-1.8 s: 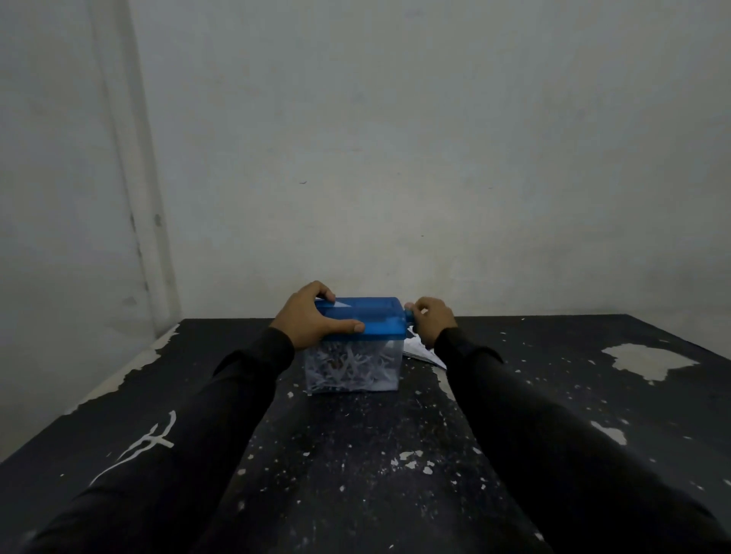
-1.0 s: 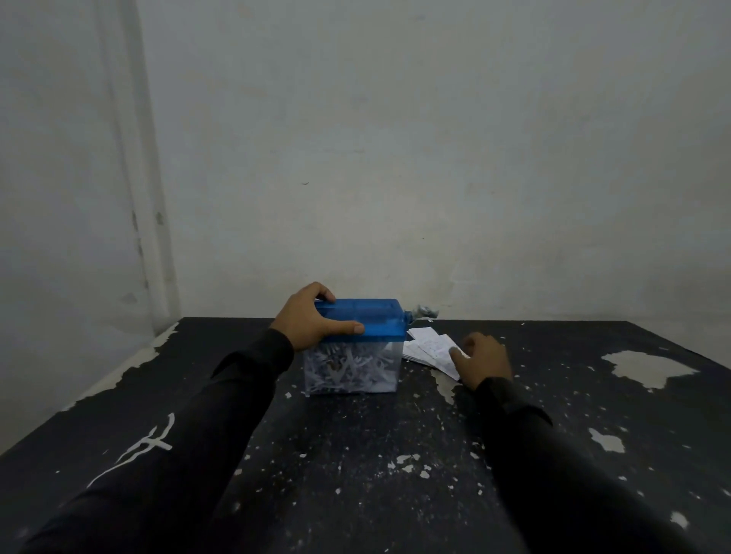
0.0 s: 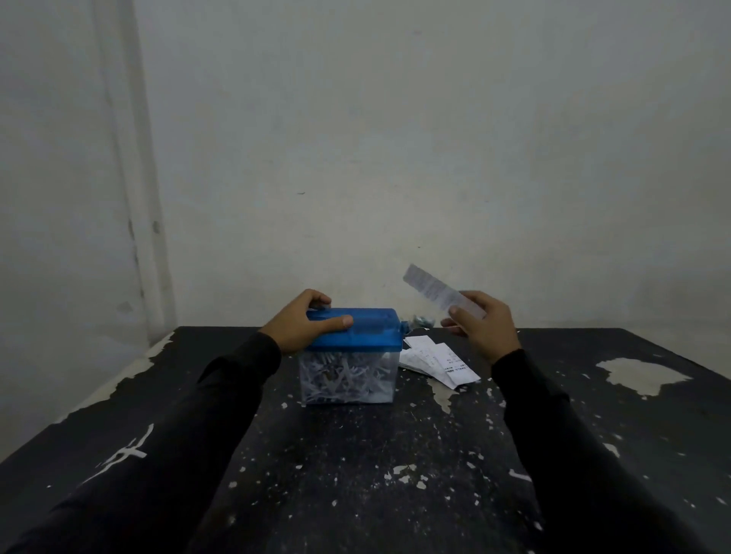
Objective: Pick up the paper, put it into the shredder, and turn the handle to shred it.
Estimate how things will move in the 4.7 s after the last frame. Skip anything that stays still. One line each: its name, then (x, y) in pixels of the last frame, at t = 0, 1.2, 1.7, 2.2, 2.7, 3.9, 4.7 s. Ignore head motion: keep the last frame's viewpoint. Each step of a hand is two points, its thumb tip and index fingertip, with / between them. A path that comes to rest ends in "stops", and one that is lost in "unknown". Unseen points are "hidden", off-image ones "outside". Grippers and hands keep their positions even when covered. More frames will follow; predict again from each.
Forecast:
shredder crank handle: (419, 323) (415, 324) (408, 304) (404, 312) (408, 345) (414, 345) (412, 334)
densely printed paper receipt: (443, 292) (330, 281) (340, 282) (340, 300) stops
left hand: (350, 318)/(332, 306) (325, 304)/(325, 310) (326, 310)/(319, 319) (356, 331)/(334, 309) (357, 330)/(337, 308) stops
right hand: (453, 311)/(451, 300) (415, 326)/(414, 312) (410, 285)/(414, 290) (405, 287)/(405, 303) (409, 337)/(409, 361) (424, 339)/(424, 366) (410, 330)/(412, 349)

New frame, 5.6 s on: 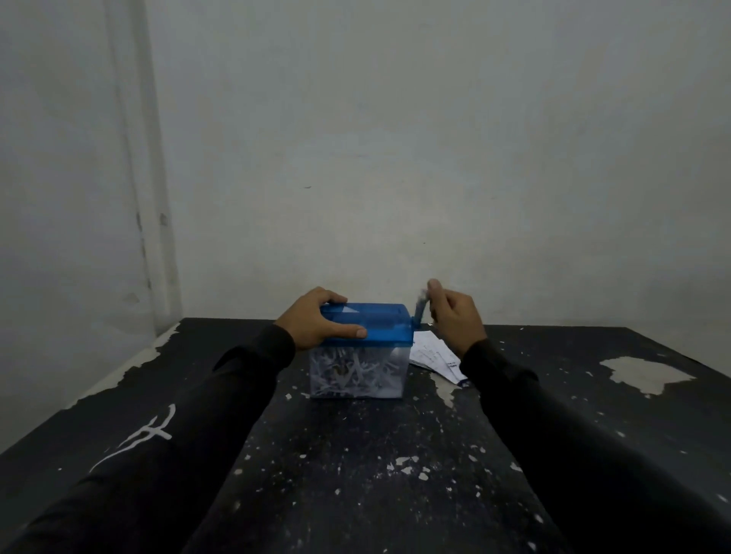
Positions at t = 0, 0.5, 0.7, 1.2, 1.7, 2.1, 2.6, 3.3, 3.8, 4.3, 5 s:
shredder crank handle: (421, 306) (418, 343) (422, 348) (424, 350) (424, 350) (424, 350) (424, 350) (424, 350) (424, 350) (424, 350) (421, 306)
paper receipt with bold print: (443, 358) (452, 357) (454, 357) (459, 357) (469, 339) (459, 331) (465, 334) (379, 279) (349, 275) (344, 277) (344, 278)
left hand: (366, 332)/(346, 305) (362, 329)/(347, 303) (364, 329)/(346, 303) (365, 328)/(347, 303) (364, 328)/(346, 302) (364, 328)/(345, 302) (362, 329)/(345, 303) (354, 293)/(355, 281) (333, 297)/(332, 302) (332, 297)/(330, 304) (335, 305)/(328, 310)
right hand: (431, 281)/(423, 312) (421, 339)/(422, 358) (437, 335)/(449, 365) (456, 373)/(474, 364) (474, 358)/(481, 355) (469, 349)/(476, 344) (467, 353)/(475, 359) (395, 268)/(395, 269) (396, 303)/(408, 299) (399, 330)/(403, 309) (424, 290)/(420, 310)

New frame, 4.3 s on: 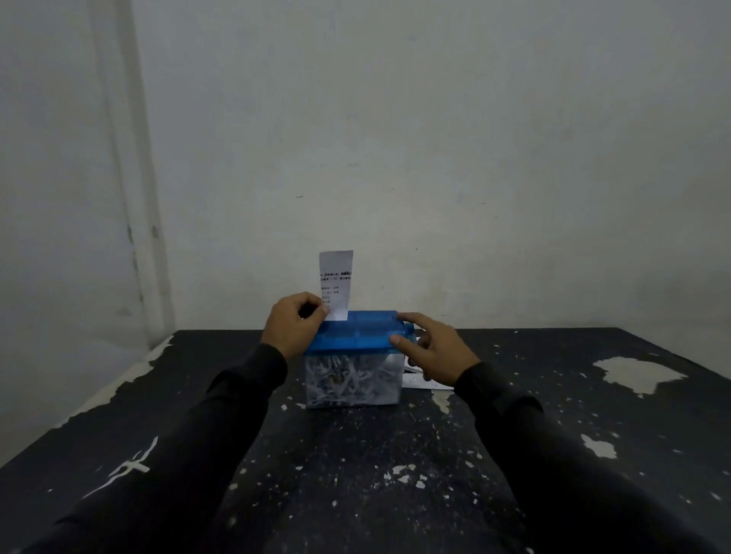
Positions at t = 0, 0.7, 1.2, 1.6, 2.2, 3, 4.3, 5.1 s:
shredder crank handle: (413, 350) (414, 312) (414, 340) (415, 358) (422, 320) (421, 338) (421, 308) (421, 308)
paper receipt with bold print: (336, 286) (336, 287) (335, 292) (339, 295) (340, 306) (340, 306) hidden hidden
paper receipt with dotted print: (427, 383) (427, 383) (427, 383) (427, 383) (427, 383) (427, 383) (427, 383) (449, 370)
left hand: (325, 306)/(323, 313) (329, 314)/(321, 319) (329, 315)/(322, 320) (333, 315)/(324, 320) (355, 321)/(338, 313) (361, 333)/(336, 322) stops
right hand: (393, 337)/(396, 315) (416, 296)/(413, 317) (415, 337)/(411, 356) (416, 359)/(418, 382) (431, 299)/(424, 329) (431, 332)/(425, 356) (445, 304)/(438, 330) (459, 369)/(467, 368)

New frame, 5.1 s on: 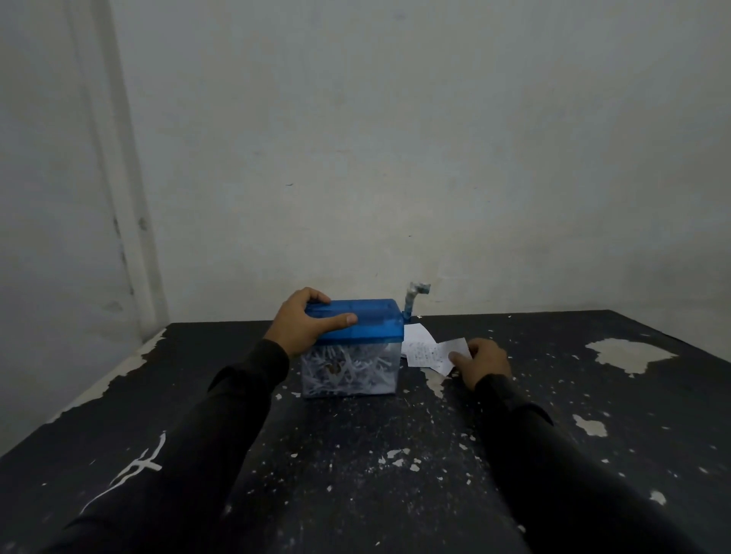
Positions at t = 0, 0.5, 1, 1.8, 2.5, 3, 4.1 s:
shredder crank handle: (415, 294) (415, 294) (415, 294) (408, 299) (407, 309) (408, 343) (413, 333)
paper receipt with dotted print: (441, 354) (445, 305) (427, 250) (334, 269) (327, 274) (325, 291) (325, 291)
left hand: (351, 318)/(329, 307) (352, 316)/(330, 308) (350, 300)/(340, 286) (329, 294)/(328, 303) (326, 301)/(324, 307) (352, 314)/(334, 293) (353, 318)/(336, 304)
right hand: (453, 355)/(461, 353) (463, 305)/(458, 305) (440, 252)/(439, 246) (398, 277)/(402, 279) (409, 297)/(404, 307) (416, 342)/(417, 351) (424, 327)/(426, 349)

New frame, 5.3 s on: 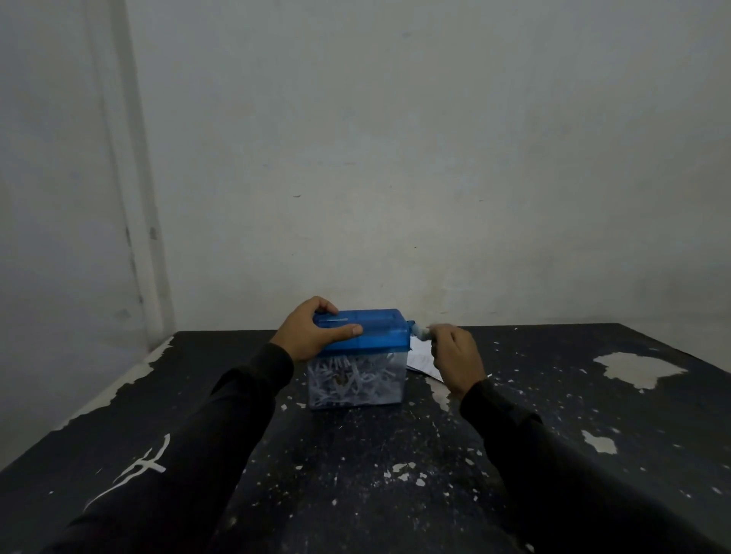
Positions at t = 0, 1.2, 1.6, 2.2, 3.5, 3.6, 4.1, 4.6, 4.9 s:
shredder crank handle: (420, 331) (415, 346) (415, 346) (415, 346) hidden hidden hidden hidden (417, 328)
faintly printed paper receipt: (423, 359) (436, 364) (439, 354) (402, 281) (336, 283) (335, 285) (334, 283) (339, 286) (339, 300)
left hand: (358, 329)/(337, 319) (359, 328)/(336, 318) (358, 329)/(338, 318) (343, 314)/(337, 299) (330, 305)/(327, 310) (330, 308)/(328, 312) (332, 308)/(333, 311) (350, 319)/(339, 311) (360, 333)/(342, 307)
right hand: (434, 325)/(426, 345) (444, 373)/(457, 366) (463, 359)/(465, 362) (437, 279)/(433, 274) (386, 318)/(408, 340) (387, 320)/(409, 344) (386, 321)/(409, 348) (389, 318)/(413, 347) (409, 302)/(421, 325)

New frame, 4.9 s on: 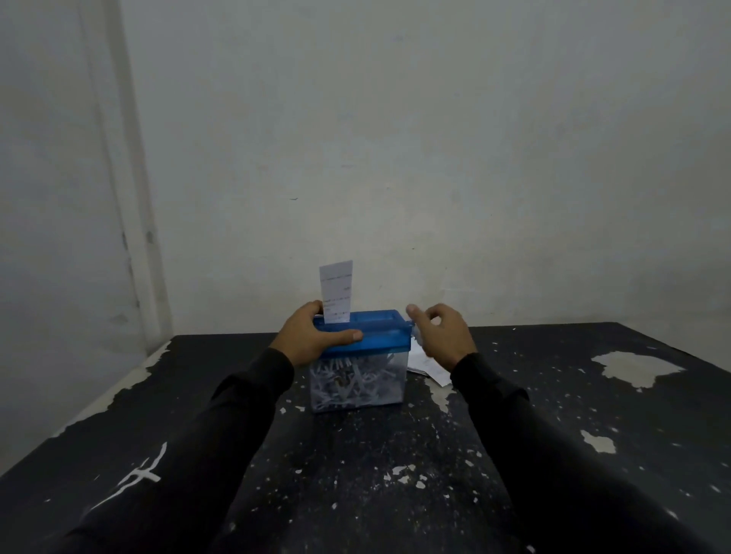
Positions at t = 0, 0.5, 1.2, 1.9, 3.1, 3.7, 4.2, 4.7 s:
shredder crank handle: (416, 330) (409, 309) (423, 328) (418, 345) (420, 356) stops
paper receipt with gray text: (431, 367) (431, 367) (431, 367) hidden hidden (453, 346) (413, 288) (373, 292)
left hand: (359, 336)/(340, 310) (359, 336)/(340, 310) (359, 337)/(341, 311) (356, 339)/(342, 324) (355, 339)/(343, 319) (355, 339)/(343, 320) (343, 312)/(341, 309) (328, 282)/(346, 292)
right hand: (408, 304)/(419, 327) (413, 292)/(415, 296) (438, 324)/(436, 340) (419, 342)/(420, 362) (428, 345)/(437, 372) (459, 361)/(466, 362) (440, 290)/(438, 288) (399, 266)/(386, 270)

